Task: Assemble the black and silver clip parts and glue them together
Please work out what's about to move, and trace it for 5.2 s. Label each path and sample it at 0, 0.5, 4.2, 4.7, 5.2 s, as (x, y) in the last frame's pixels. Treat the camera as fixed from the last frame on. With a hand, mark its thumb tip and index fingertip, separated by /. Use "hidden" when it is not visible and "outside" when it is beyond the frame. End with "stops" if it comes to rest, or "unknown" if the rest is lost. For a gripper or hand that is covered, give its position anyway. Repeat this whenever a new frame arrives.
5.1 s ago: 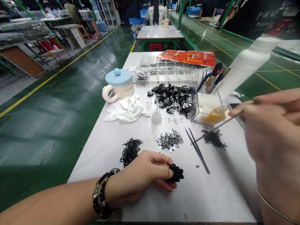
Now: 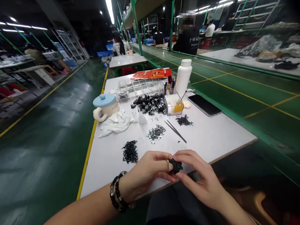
black and silver clip assembly: (175, 166) (177, 165) hidden hidden (161, 145)
right hand: (179, 173)/(175, 160) (182, 172)/(178, 159) (146, 114)/(149, 112) unknown

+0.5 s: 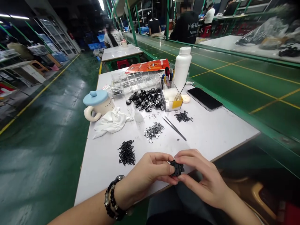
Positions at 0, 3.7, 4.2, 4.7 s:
black and silver clip assembly: (177, 168) hidden hidden (159, 146)
right hand: (183, 175)/(178, 162) (142, 111)/(146, 109) unknown

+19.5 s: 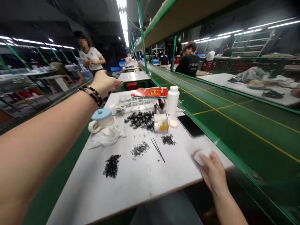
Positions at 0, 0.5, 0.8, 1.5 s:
black and silver clip assembly: hidden (192, 195) (187, 188) (184, 191)
small translucent glue bottle: (202, 157) (200, 151) (195, 150) (182, 152)
left hand: (130, 82)/(123, 74) (190, 203)/(194, 192) (185, 193)/(186, 183) (182, 199)/(184, 186)
right hand: (200, 152)/(202, 154) (198, 148)/(197, 147) (191, 150)/(193, 150) (181, 158)/(186, 150)

